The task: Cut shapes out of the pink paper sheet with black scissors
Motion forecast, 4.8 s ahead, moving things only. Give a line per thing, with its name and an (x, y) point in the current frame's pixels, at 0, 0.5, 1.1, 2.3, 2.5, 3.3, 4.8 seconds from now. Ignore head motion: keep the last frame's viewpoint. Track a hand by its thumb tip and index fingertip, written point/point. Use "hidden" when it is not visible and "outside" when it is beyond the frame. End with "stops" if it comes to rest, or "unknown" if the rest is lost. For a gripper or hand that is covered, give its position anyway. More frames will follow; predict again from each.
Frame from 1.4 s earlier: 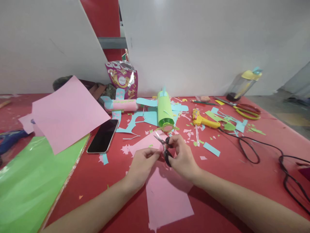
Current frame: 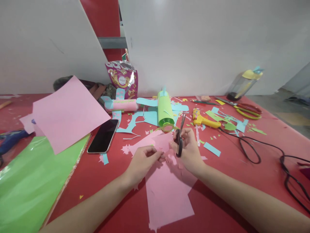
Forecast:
black scissors: (180, 137) (180, 138) (175, 138) (161, 154) stops
small pink paper piece: (163, 142) (163, 142) (157, 136) (153, 135) (153, 135) (153, 132) (157, 136)
left hand: (164, 150)/(163, 158) (164, 149)/(163, 158) (156, 141)/(156, 148) (153, 141)/(154, 148) (153, 141)/(153, 149) (154, 139)/(149, 147) (156, 144)/(149, 152)
right hand: (171, 142)/(182, 137) (171, 143)/(181, 137) (165, 145)/(176, 139) (156, 157)/(163, 158) (156, 157)/(163, 158) (157, 159)/(164, 158) (162, 158)/(164, 157)

